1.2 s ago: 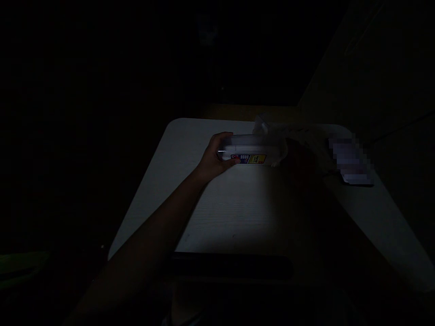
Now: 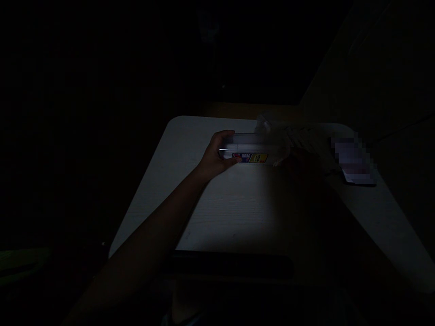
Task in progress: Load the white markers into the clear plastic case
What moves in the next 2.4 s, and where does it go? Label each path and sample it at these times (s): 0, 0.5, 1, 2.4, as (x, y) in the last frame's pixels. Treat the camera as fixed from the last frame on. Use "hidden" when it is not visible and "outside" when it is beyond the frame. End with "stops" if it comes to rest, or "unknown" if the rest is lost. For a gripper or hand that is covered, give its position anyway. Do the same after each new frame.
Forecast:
white marker: hidden hidden (294, 151) (281, 154)

